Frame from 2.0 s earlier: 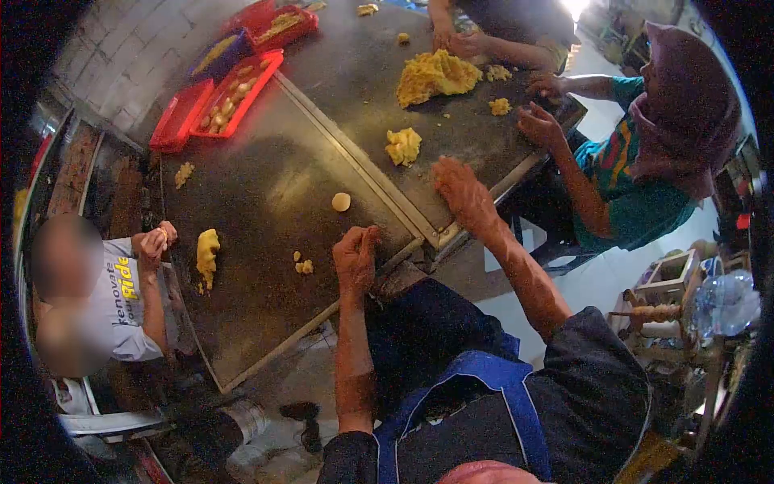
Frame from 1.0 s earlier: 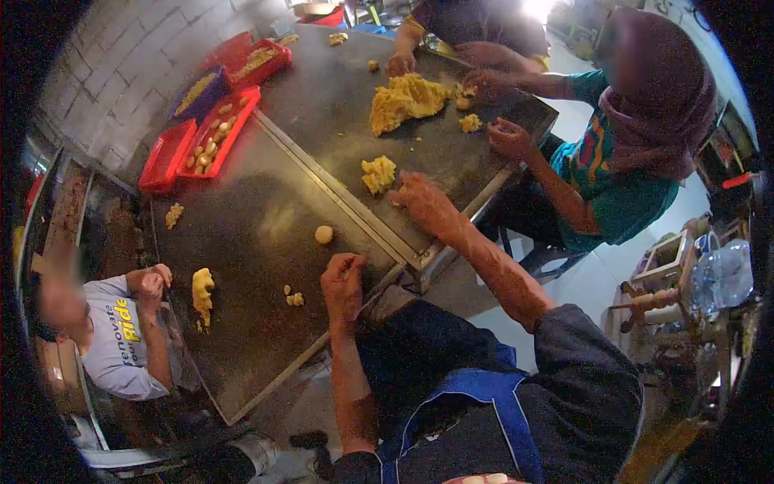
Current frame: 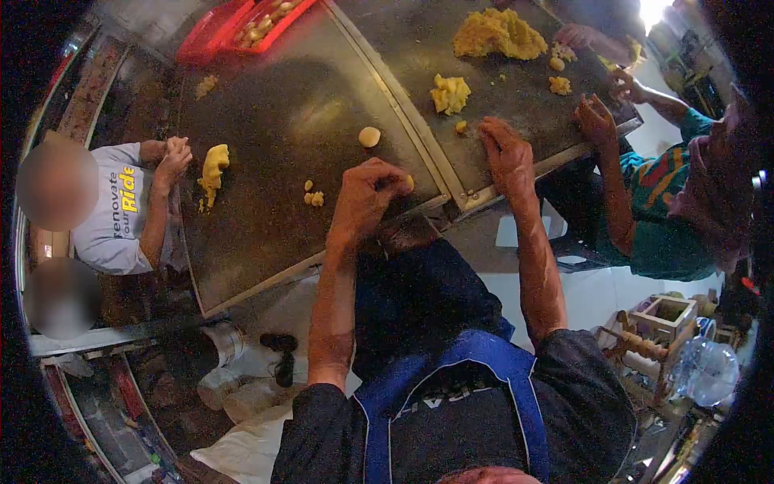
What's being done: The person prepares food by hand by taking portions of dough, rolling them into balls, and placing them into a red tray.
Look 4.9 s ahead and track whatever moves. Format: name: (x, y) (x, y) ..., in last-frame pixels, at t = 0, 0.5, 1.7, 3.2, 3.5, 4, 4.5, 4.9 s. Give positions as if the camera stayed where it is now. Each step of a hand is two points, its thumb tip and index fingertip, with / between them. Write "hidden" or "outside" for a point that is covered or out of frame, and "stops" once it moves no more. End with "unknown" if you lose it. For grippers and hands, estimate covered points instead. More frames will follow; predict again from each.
round pale dough ball: (369, 137) (366, 134) (354, 131) hidden hidden hidden hidden hidden
round pale dough ball: (406, 183) (406, 184) (372, 142) hidden hidden hidden hidden hidden
left hand: (404, 185)/(404, 177) (396, 146)/(386, 141) (366, 123)/(368, 118) (313, 200)/(309, 193) (288, 195)/(290, 192) (282, 215)/(279, 208) (282, 208)/(284, 203) (279, 207)/(279, 201)

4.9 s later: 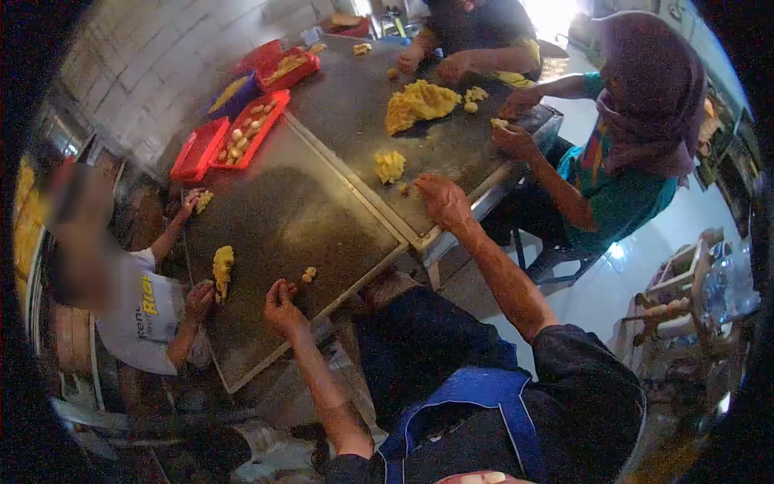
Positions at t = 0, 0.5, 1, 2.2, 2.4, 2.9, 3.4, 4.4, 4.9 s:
left hand: (280, 283)/(280, 280) (349, 238)/(344, 236) (338, 244)/(339, 244) (357, 217)/(353, 207) (353, 217)/(344, 207) (348, 213)/(337, 205) (339, 213)/(330, 206) (336, 253)/(326, 242) (360, 242)/(357, 244)
right hand: (426, 191)/(420, 183) (413, 178)/(413, 170) (417, 148)/(418, 144) (431, 178)/(425, 164) (435, 177)/(432, 161) (419, 178)/(420, 172) (426, 179)/(423, 170) (353, 258)/(349, 245) (358, 255)/(353, 248)

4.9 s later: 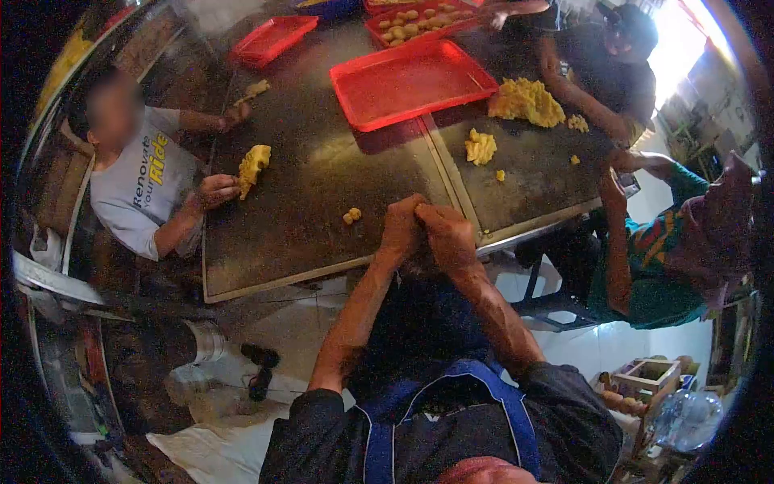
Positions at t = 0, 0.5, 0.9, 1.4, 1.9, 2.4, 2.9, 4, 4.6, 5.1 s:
dough piece with yellow filling: (418, 213) (423, 207) (422, 206) (421, 204) (417, 202) (413, 200) (393, 201) (369, 205) hidden hidden
left hand: (428, 209)/(423, 208) (448, 216)/(436, 208) (436, 209)/(429, 203) (438, 207)/(436, 195) (436, 194)/(431, 193) (442, 202)/(434, 191) (415, 189)/(412, 191) (389, 188)/(389, 201) (374, 179)/(386, 199) (391, 180)/(401, 201)
right hand: (423, 222)/(421, 212) (492, 183)/(485, 161) (436, 209)/(430, 190) (437, 206)/(432, 188) (445, 209)/(433, 173) (491, 152)/(495, 140) (492, 162)/(491, 157) (520, 192)/(521, 176) (519, 181)/(521, 165) (519, 196)/(515, 185)

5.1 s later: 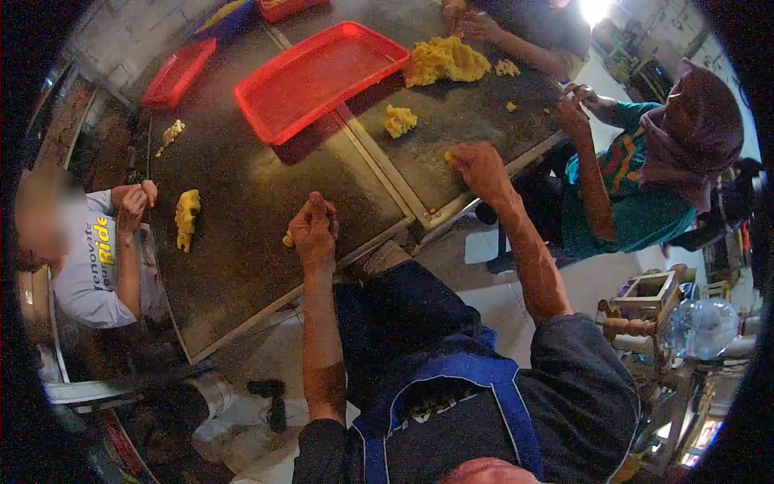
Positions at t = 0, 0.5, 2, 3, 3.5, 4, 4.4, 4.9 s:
dough piece with yellow filling: hidden hidden hidden hidden (269, 242) (296, 221) (321, 204) (308, 215)
left hand: (310, 195)/(329, 212) (292, 209)/(305, 210) (348, 170)/(327, 152) (281, 224)/(257, 212) (270, 239)/(266, 233) (327, 208)/(326, 202) (320, 205)/(320, 202) (310, 212)/(310, 212)
right hand: (458, 164)/(450, 154) (443, 166)/(442, 154) (450, 154)/(450, 138) (442, 165)/(438, 145) (453, 157)/(447, 142) (454, 147)/(458, 133) (435, 166)/(429, 145) (327, 207)/(322, 195)

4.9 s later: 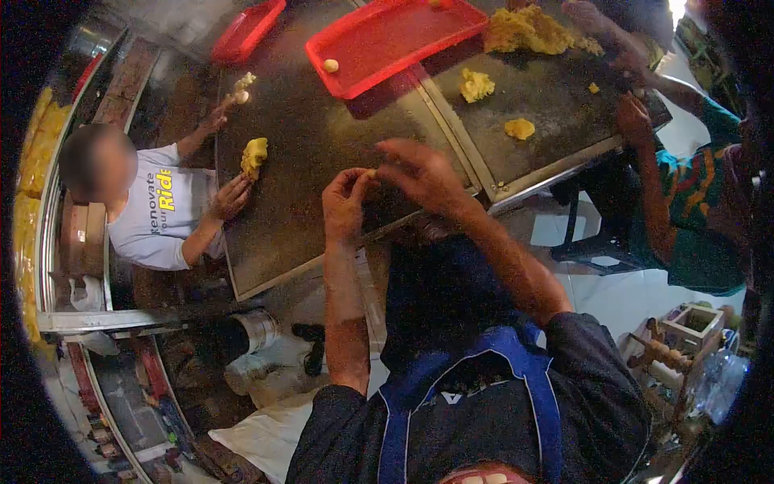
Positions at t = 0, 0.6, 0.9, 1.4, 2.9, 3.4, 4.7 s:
dough piece with yellow filling: (370, 175) hidden hidden hidden (408, 190) (404, 194) (423, 181)
left hand: (372, 173)/(372, 173) (415, 188)/(409, 182) (415, 186)/(411, 173) (429, 138)/(422, 128) (387, 181)/(381, 173) (398, 185)/(395, 182) (451, 187)/(435, 175)
right hand: (389, 170)/(385, 157) (490, 129)/(502, 102) (515, 140)/(512, 123) (521, 146)/(514, 134) (531, 143)/(533, 123) (419, 204)/(413, 183) (495, 145)/(485, 130)

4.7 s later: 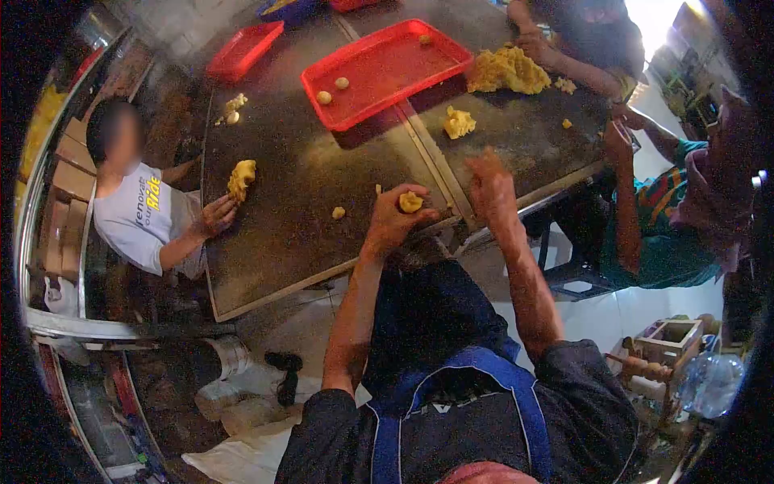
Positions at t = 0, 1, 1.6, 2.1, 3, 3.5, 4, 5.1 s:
dough piece with yellow filling: (410, 202) hidden hidden (412, 203) (386, 204) (377, 204) hidden hidden
left hand: (435, 208)/(421, 197) (430, 201)/(420, 174) (429, 196)/(423, 193) (431, 194)/(420, 189) (411, 200)/(398, 188) (397, 190)/(394, 196) (393, 188)/(390, 204) (392, 191)/(389, 204)
right hand: (475, 171)/(467, 157) (429, 215)/(410, 189) (437, 214)/(419, 177) (431, 213)/(421, 183) (477, 172)/(480, 154) (425, 184)/(413, 172) (455, 142)/(459, 130) (496, 140)/(491, 129)

